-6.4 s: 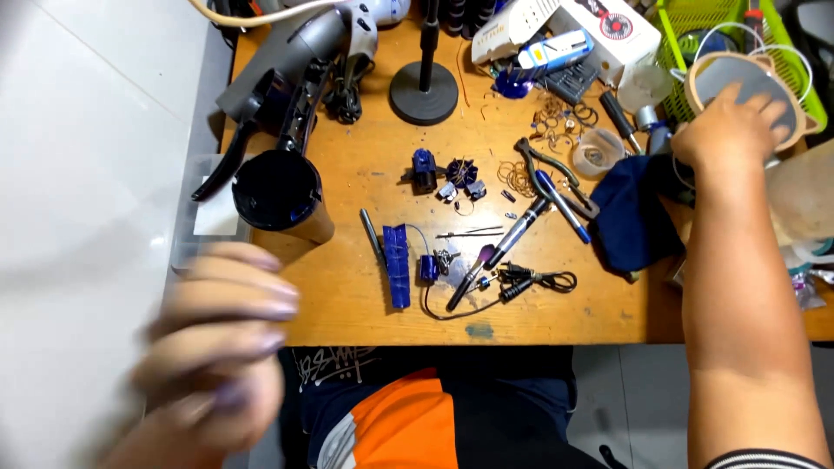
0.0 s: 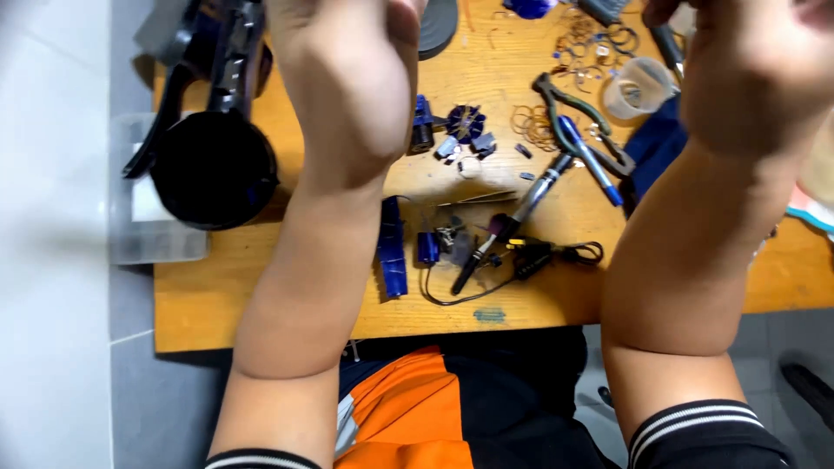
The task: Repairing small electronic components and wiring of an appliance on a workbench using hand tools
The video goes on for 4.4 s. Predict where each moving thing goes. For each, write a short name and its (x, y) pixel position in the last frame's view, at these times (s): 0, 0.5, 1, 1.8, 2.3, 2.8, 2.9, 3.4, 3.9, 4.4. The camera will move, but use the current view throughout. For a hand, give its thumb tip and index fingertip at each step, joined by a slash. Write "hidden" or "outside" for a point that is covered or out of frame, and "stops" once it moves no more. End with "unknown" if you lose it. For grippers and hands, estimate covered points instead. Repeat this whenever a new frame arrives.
blue ribbed flat piece with wire: (392, 248) (392, 248) (391, 237) (401, 239) (392, 271) (378, 246) (373, 238) (361, 220) stops
small motor rotor with green end: (493, 261) (493, 261) (493, 261) (493, 261) (493, 261) (523, 235) (530, 233) (487, 302) (445, 281) (462, 226)
metal tweezers: (477, 199) (477, 199) (477, 199) (477, 199) (477, 199) (477, 199) (477, 199) (477, 199) (479, 203) (514, 158)
right hand: (728, 27)/(668, 5) outside unknown

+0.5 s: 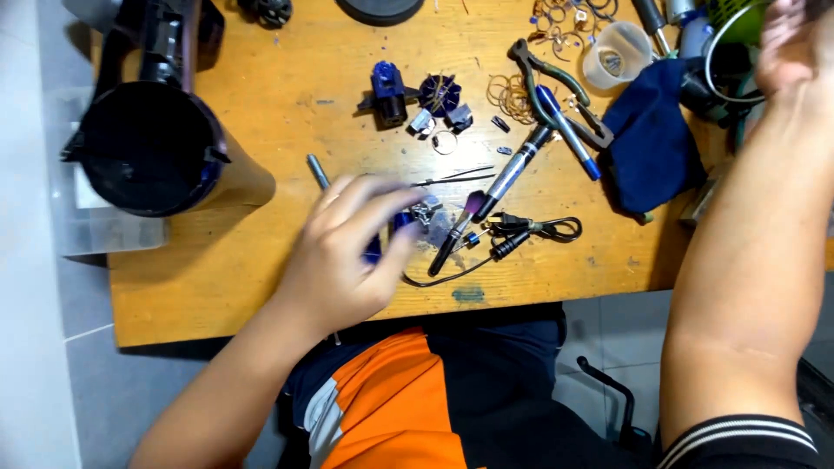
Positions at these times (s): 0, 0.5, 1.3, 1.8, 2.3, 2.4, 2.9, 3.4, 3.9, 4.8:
blue ribbed flat piece with wire: (373, 248) (359, 217) (370, 218) (362, 254) (346, 227) (341, 218) (323, 199) stops
small motor rotor with green end: (472, 241) (472, 241) (472, 241) (472, 241) (500, 211) (507, 208) (463, 282) (420, 262) (434, 203) (439, 161)
metal tweezers: (456, 177) (456, 177) (456, 177) (456, 177) (456, 177) (456, 177) (456, 177) (453, 178) (489, 128) (482, 205)
left hand: (417, 228)/(424, 196) (377, 254)/(333, 204) (338, 243)/(340, 231) (334, 273)/(330, 266) (329, 258)/(326, 248) (327, 249)/(322, 236) (449, 306)/(449, 263) (420, 280)/(429, 253) (423, 221)/(430, 194) (427, 177)/(432, 149)

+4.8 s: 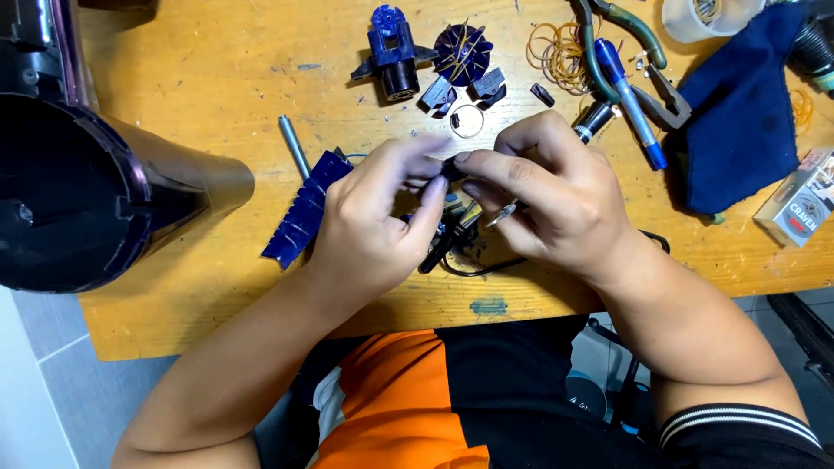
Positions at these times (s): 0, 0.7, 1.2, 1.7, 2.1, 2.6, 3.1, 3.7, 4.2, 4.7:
small motor rotor with green end: (452, 168) (457, 163) (480, 164) (471, 156) (470, 165) (438, 135) (427, 158) (415, 181) (402, 200) (379, 191)
metal tweezers: (504, 211) (501, 212) (549, 244) (533, 246) (577, 210) (575, 205) (606, 180) (586, 181) (577, 179) (682, 100)
left hand: (435, 179)/(443, 147) (434, 170)/(445, 152) (464, 186)/(479, 130) (452, 163)/(464, 133) (455, 170)/(459, 155) (423, 150)/(430, 130) (440, 160)/(438, 147) (468, 177)/(476, 162) (473, 178)/(481, 175) (443, 165)/(451, 153)
right hand: (487, 178)/(465, 154) (483, 167)/(474, 158) (530, 190)/(529, 172) (508, 192)/(500, 187) (523, 175)/(517, 170) (533, 159)/(530, 160) (546, 160)/(541, 168) (526, 161)/(524, 173) (520, 158)/(515, 164) (699, 90)/(646, 78)

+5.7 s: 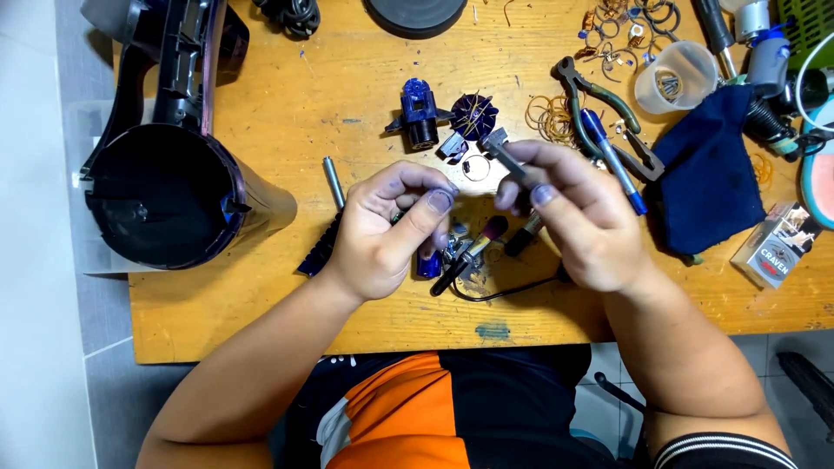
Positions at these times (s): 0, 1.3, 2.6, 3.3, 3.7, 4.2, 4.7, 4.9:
small motor rotor with green end: (397, 215) (416, 220) (422, 223) (422, 224) (427, 225) (431, 229) (430, 226) (428, 223)
metal tweezers: (516, 169) (494, 199) (499, 197) (497, 197) (503, 195) stops
left hand: (443, 197)/(448, 195) (462, 202)/(468, 201) (469, 206)/(475, 201) (466, 199)/(472, 195) (473, 202)/(477, 198) (478, 211)/(482, 209) (474, 206)/(482, 206) (469, 201)/(478, 198)
right hand: (539, 194)/(518, 150) (501, 208)/(490, 192) (502, 211)/(500, 190) (506, 206)/(503, 192) (508, 198)/(507, 195) (506, 196)/(508, 198) (500, 194)/(506, 178) (493, 200)/(497, 183)

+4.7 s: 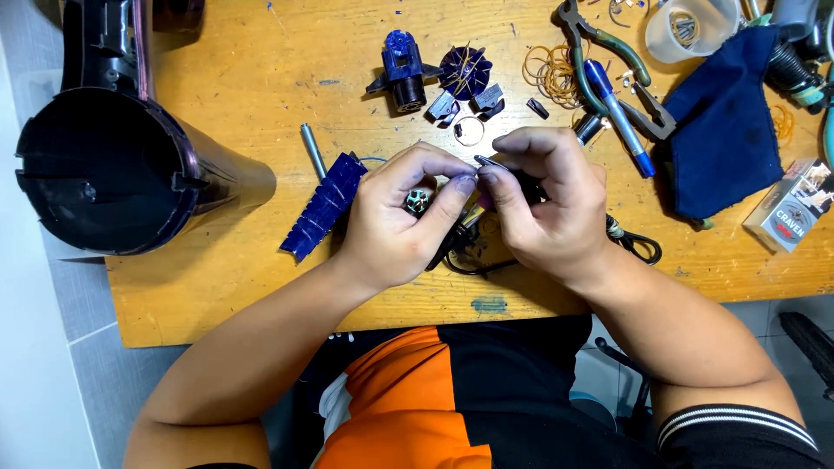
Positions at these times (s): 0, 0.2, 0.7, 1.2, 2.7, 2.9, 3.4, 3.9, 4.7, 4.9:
metal tweezers: (495, 167) (500, 167) (497, 153) (486, 164) (486, 179) (491, 211) (496, 171) (500, 211) (489, 157) (497, 148)
left hand: (464, 176)/(473, 175) (459, 170)/(469, 166) (445, 158)/(458, 153) (458, 166)/(466, 163) (460, 179)/(463, 177) (461, 185)/(456, 185) (469, 194)/(470, 187) (458, 198)/(466, 204) (469, 189)/(474, 182) (463, 184)/(472, 177)
right hand: (493, 161)/(499, 143) (485, 169)/(490, 149) (500, 165)/(497, 142) (492, 173)/(492, 146) (491, 180)/(493, 182) (481, 226)/(493, 222) (494, 188)/(501, 179) (491, 222)/(494, 220) (494, 169)/(491, 166) (506, 161)/(500, 154)

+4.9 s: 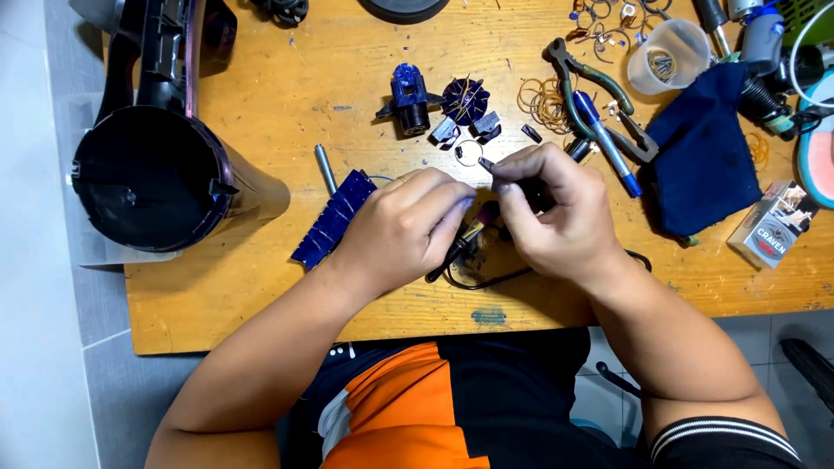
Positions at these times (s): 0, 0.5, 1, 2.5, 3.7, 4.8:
metal tweezers: (495, 169) (482, 181) (482, 179) (488, 184) (483, 188) hidden
right hand: (503, 181)/(497, 174) (495, 184)/(491, 175) (486, 187)/(486, 170) (486, 186)/(492, 183) (486, 194)/(493, 192) (488, 205)/(494, 203)

